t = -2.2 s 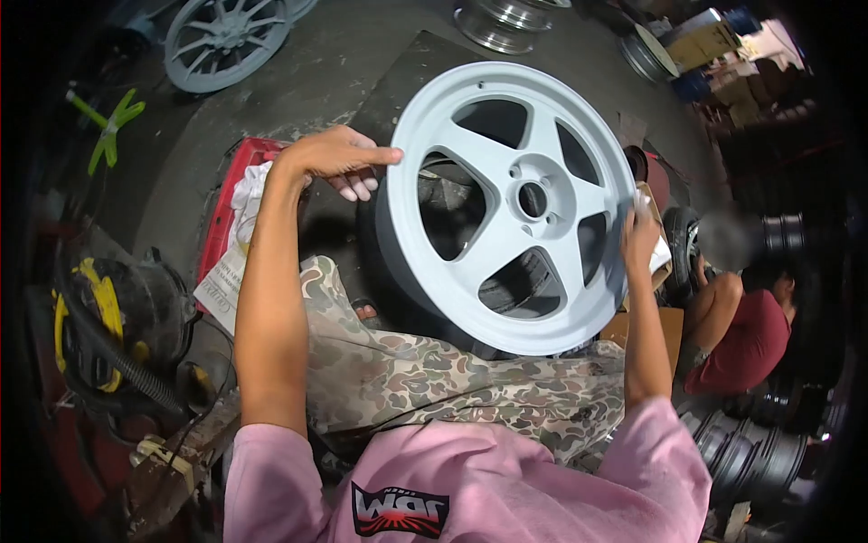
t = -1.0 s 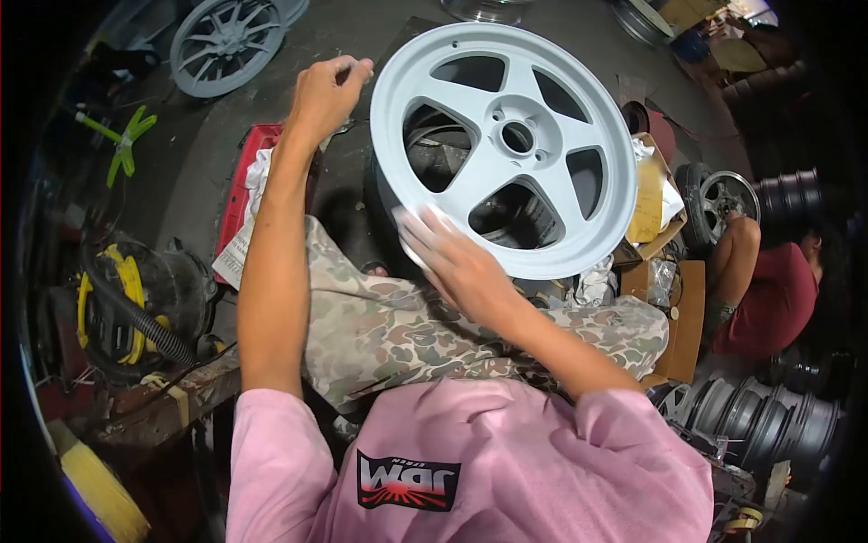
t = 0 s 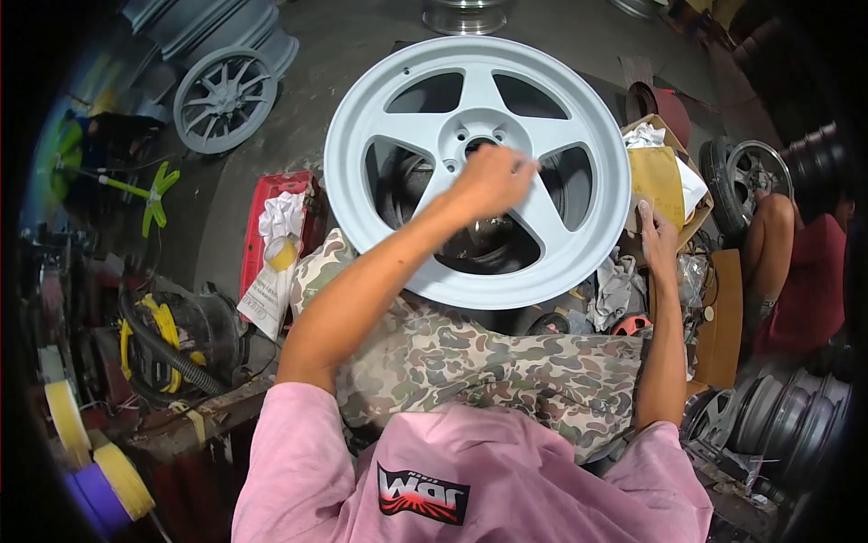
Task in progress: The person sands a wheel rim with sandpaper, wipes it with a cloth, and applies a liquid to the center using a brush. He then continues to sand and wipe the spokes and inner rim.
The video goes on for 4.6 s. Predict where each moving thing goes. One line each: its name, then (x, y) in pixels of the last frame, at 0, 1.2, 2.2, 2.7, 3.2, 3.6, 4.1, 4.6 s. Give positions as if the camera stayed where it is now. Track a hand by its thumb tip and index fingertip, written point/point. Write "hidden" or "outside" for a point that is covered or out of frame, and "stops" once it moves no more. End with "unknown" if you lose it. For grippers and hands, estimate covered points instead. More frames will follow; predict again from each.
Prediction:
light grey five-spoke wheel rim: (477, 172) (477, 172) (484, 167) (555, 227) (447, 139) (385, 141) (397, 141) (412, 141)
folded piece of sandpaper: (642, 210) (643, 191) (659, 213) (696, 225) (690, 228) (659, 216) (598, 204) (434, 198)
left hand: (537, 166)/(522, 167) (481, 107)/(468, 117) (463, 297)/(476, 266) (621, 144)/(536, 156) outside/(404, 2) outside/(325, 25) outside/(337, 10) (341, 43)/(344, 7)
right hand: (643, 203)/(639, 214) (651, 181)/(636, 184) (668, 208)/(654, 208) (700, 223)/(701, 221) (694, 222)/(686, 228) (656, 216)/(651, 221) (602, 216)/(599, 213) (436, 208)/(433, 200)

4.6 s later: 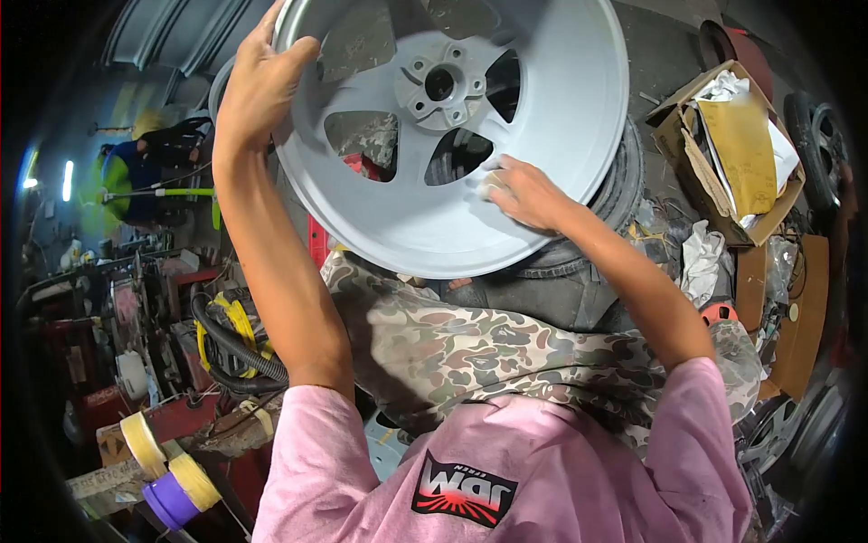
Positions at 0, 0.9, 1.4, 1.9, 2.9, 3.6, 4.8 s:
light grey five-spoke wheel rim: (448, 122) (444, 99) (445, 99) (445, 99) (442, 99) (436, 99) (424, 101)
folded piece of sandpaper: (488, 181) (467, 68) (464, 44) (458, 54) (444, 131) (483, 74) (458, 96)
left hand: (309, 47)/(302, 2) (329, 43)/outside (325, 44)/(319, 0) (329, 42)/outside (326, 43)/outside (309, 42)/(305, 2) (304, 41)/outside
right hand: (490, 193)/(489, 181) (474, 78)/(472, 62) (458, 68)/(448, 43) (458, 64)/(461, 60) (432, 140)/(435, 141) (481, 81)/(479, 74) (468, 101)/(478, 106)

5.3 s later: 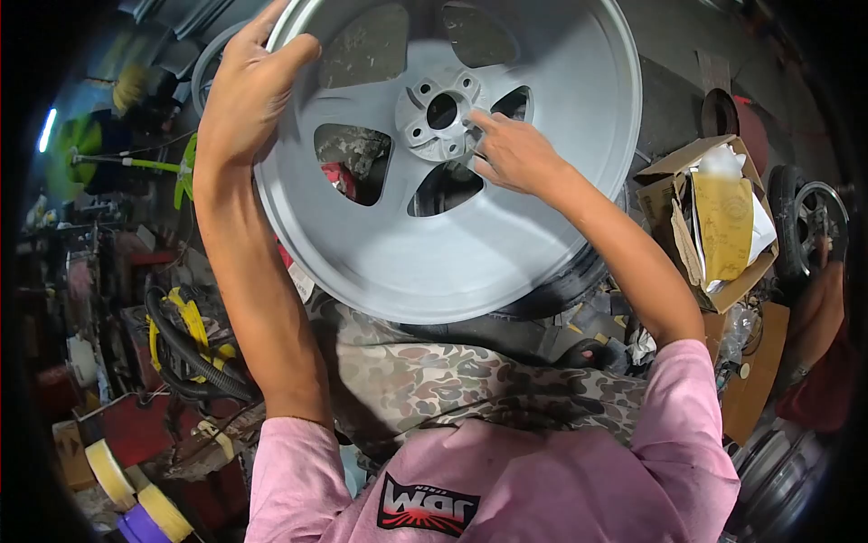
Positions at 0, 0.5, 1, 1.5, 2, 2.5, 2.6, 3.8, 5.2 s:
light grey five-spoke wheel rim: (445, 141) (451, 144) (442, 143) (443, 146) (445, 151) (454, 154) (453, 156) (455, 159) (450, 167)
folded piece of sandpaper: (473, 140) (424, 131) (468, 143) (437, 193) (487, 150) (441, 156) (443, 167) (415, 114) (364, 209)
left hand: (310, 39)/outside (303, 44)/(297, 3) (281, 34)/(285, 8) (295, 45)/(294, 48) (304, 42)/(297, 52) (313, 45)/(313, 48) (309, 46)/(312, 50) (337, 53)/(356, 38) (349, 20)/outside
right hand: (472, 158)/(484, 149) (428, 121)/(419, 134) (472, 147)/(454, 151) (439, 201)/(445, 199) (490, 174)/(478, 146) (441, 186)/(429, 150) (444, 195)/(441, 166) (415, 133)/(423, 115) (378, 214)/(369, 208)

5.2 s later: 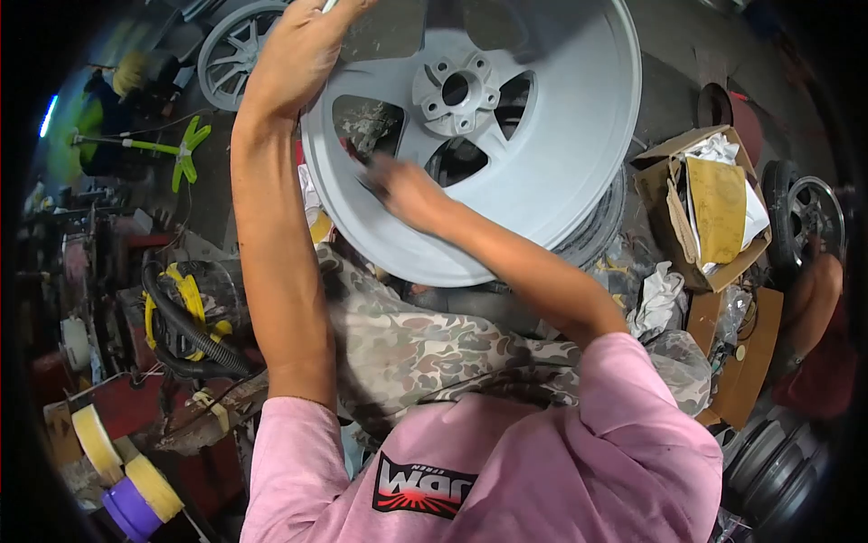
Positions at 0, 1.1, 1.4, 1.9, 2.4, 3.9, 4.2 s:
light grey five-spoke wheel rim: (465, 119) (461, 120) (461, 119) (459, 120) (458, 115) (450, 97) (453, 94)
folded piece of sandpaper: (372, 176) (423, 175) (436, 198) (500, 156) (492, 160) (378, 66) (448, 7)
right hand: (385, 181)/(376, 175) (426, 182)/(421, 176) (443, 195)/(439, 191) (484, 163)/(489, 161) (492, 170)/(496, 172) (381, 99)/(375, 93) (445, 16)/(445, 11)

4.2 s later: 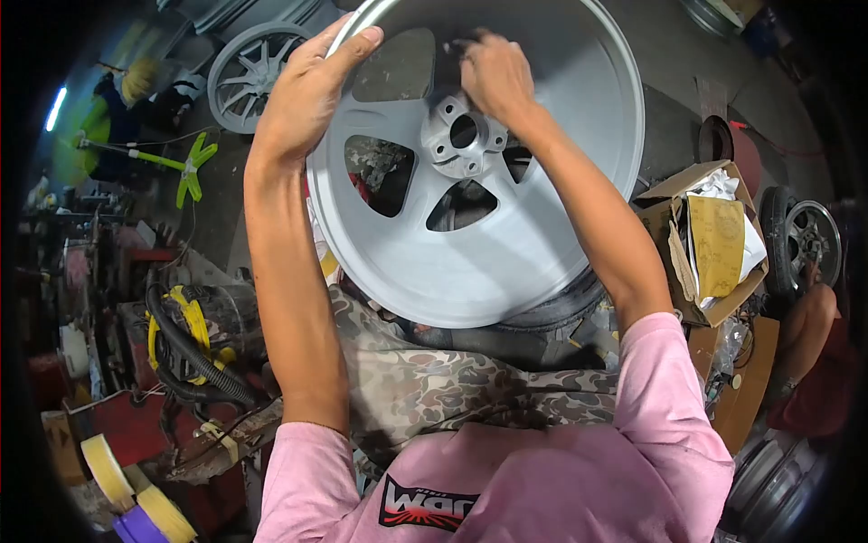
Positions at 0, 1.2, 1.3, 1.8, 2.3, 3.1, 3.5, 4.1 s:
light grey five-spoke wheel rim: (472, 155) (476, 159) (474, 159) (477, 165) (483, 162) (489, 159) (491, 161) (494, 153)
folded piece of sandpaper: (464, 49) (405, 49) (353, 198) (565, 94) (394, 272) (477, 326) (520, 338) (483, 360)
left hand: (375, 31)/(382, 16) (392, 35)/(402, 22) (389, 35)/(399, 23) (399, 39)/(403, 9) (403, 46)/(403, 26) (480, 80)/(467, 38) (368, 115)/(346, 94) (360, 115)/(362, 115)
right hand: (461, 59)/(460, 52) (371, 84)/(376, 73) (373, 209)/(367, 195) (568, 135)/(560, 112) (426, 303)/(404, 269) (503, 321)/(490, 314) (517, 358)/(518, 329) (479, 364)/(497, 341)

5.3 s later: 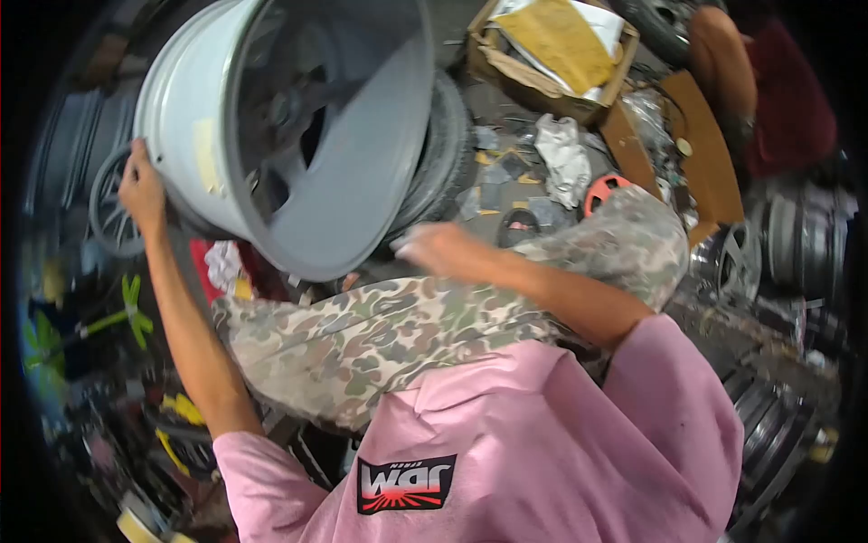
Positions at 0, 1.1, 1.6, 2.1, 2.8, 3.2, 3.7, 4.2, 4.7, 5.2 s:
light grey five-spoke wheel rim: (285, 129) (315, 94) stops
folded piece of sandpaper: (404, 246) (465, 218) stops
flat black putty spreader: hidden (531, 158) (526, 152) (522, 113) (457, 297) (504, 346) (407, 333) (488, 178) (551, 121) (622, 62)
small metal scraper: hidden (334, 438) (340, 445) (330, 433) (380, 413) (486, 360) hidden hidden hidden hidden
grey round putty can: hidden (265, 417) hidden hidden hidden hidden hidden hidden (288, 411) (275, 402)
left hand: (138, 143)/(139, 146) (389, 386)/(388, 382) (351, 425)/(362, 425) (337, 417)/(336, 421) (369, 458)/(366, 461) (457, 357)/(446, 347) (283, 424)/(297, 418) (219, 345)/(221, 352) (283, 403)/(283, 408) (281, 397)/(281, 399)
right hand: (411, 257)/(408, 252) (522, 153)/(537, 146) (513, 149)/(528, 142) (514, 123)/(516, 103) (472, 296)/(478, 282) (502, 361)/(502, 340) (409, 344)/(411, 327) (481, 192)/(498, 168) (534, 188)/(548, 171) (619, 55)/(632, 34)

